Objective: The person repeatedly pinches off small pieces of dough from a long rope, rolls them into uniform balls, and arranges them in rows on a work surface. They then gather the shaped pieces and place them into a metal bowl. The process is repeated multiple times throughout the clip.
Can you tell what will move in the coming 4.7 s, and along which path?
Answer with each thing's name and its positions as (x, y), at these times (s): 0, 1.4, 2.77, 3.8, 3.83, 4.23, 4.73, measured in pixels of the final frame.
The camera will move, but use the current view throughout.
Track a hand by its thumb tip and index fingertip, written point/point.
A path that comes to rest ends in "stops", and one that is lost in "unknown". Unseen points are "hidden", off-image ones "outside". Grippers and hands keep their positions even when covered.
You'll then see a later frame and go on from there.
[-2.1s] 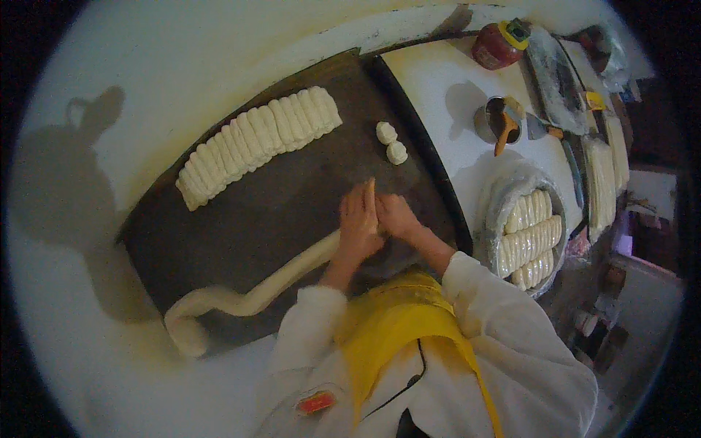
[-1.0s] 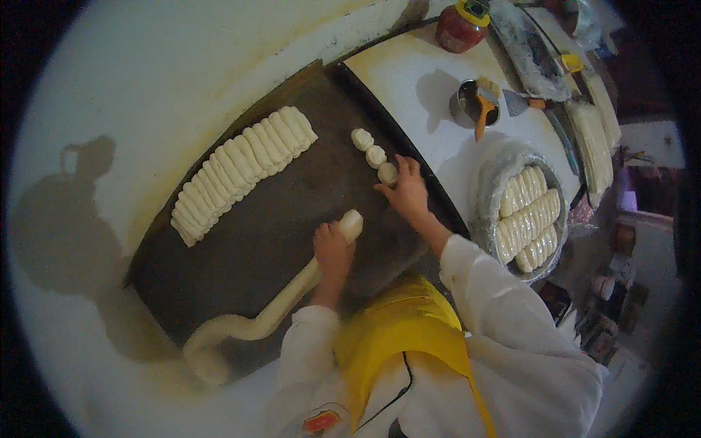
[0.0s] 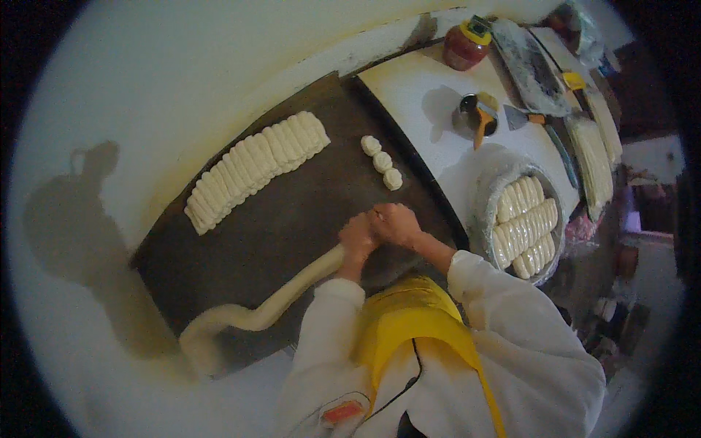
long dough rope: (266, 313) (263, 315) (257, 318) (262, 317) (262, 316) (257, 318) (253, 319)
small dough ball: hidden hidden hidden (416, 239) (415, 235) (419, 220) (418, 219)
left hand: (376, 231)/(365, 227) (379, 240)/(368, 231) (352, 266)/(349, 244) (358, 259)/(340, 231) (354, 260)/(335, 233) (342, 265)/(329, 247) (343, 274)/(342, 259)
right hand: (360, 235)/(364, 232) (364, 223)/(366, 226) (347, 250)/(350, 242) (396, 246)/(409, 228) (399, 240)/(413, 223) (408, 226)/(422, 210) (341, 262)/(348, 252)

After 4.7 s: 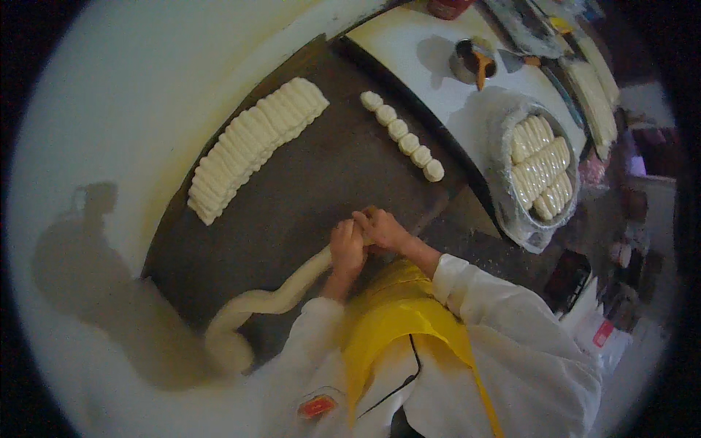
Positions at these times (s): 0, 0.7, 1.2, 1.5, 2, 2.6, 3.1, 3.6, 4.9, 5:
left hand: (363, 238)/(360, 222) (381, 218)/(371, 211) (361, 228)/(341, 205) (350, 235)/(340, 219) (364, 219)/(348, 203) (350, 202)/(339, 200) (343, 234)/(321, 219) (353, 229)/(334, 213) (340, 246)/(328, 228) (343, 247)/(327, 228)
right hand: (359, 226)/(364, 215) (375, 207)/(379, 212) (427, 200)/(441, 179) (424, 199)/(441, 181) (346, 213)/(353, 210) (319, 230)/(323, 225) (356, 125)/(364, 105) (338, 221)/(341, 218) (336, 207)/(343, 200) (323, 240)/(327, 230)

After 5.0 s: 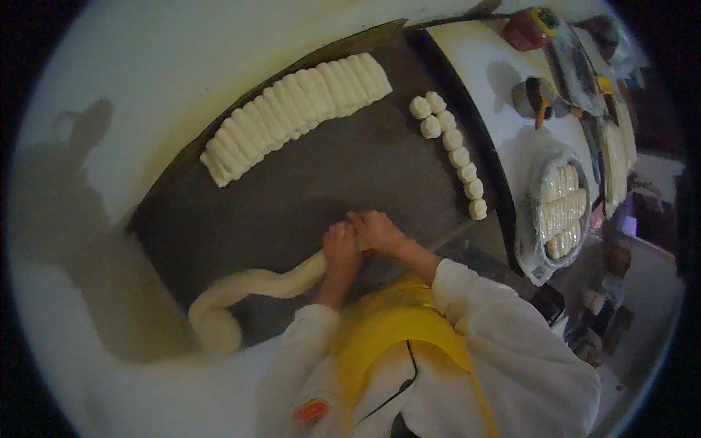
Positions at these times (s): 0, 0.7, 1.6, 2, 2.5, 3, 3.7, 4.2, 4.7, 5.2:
long dough rope: (274, 285) (278, 284) (269, 282) (264, 281) (266, 280) (262, 281) (256, 280) stops
left hand: (365, 242)/(354, 220) (381, 220)/(372, 218) (356, 249)/(353, 230) (373, 238)/(366, 219) (374, 223)/(364, 218) (346, 247)/(333, 221) (368, 241)/(365, 217) (373, 228)/(361, 214) (342, 246)/(330, 223) (357, 244)/(352, 223)
right hand: (346, 231)/(350, 221) (377, 209)/(377, 207) (353, 228)/(357, 222) (365, 222)/(364, 218) (362, 256)/(361, 249) (429, 173)/(447, 158) (362, 223)/(363, 221) (376, 254)/(377, 242) (437, 187)/(456, 177) (350, 235)/(350, 228)

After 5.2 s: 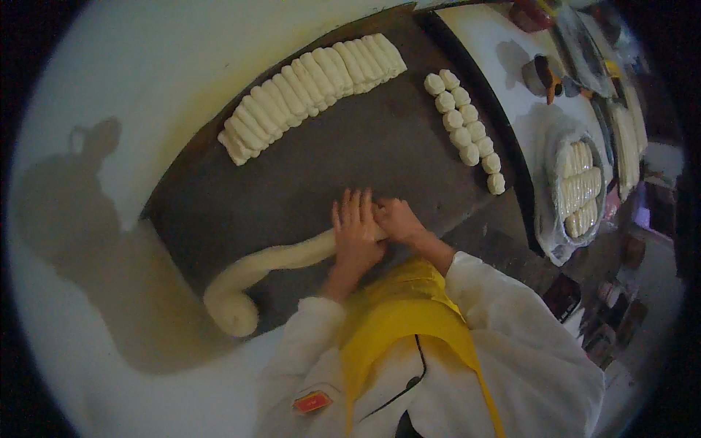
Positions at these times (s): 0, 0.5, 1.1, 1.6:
left hand: (376, 220)/(371, 197) (388, 209)/(381, 205) (356, 226)/(346, 199) (365, 231)/(361, 210)
right hand: (369, 211)/(368, 205) (385, 206)/(387, 204) (460, 175)/(477, 164) (361, 215)/(361, 210)

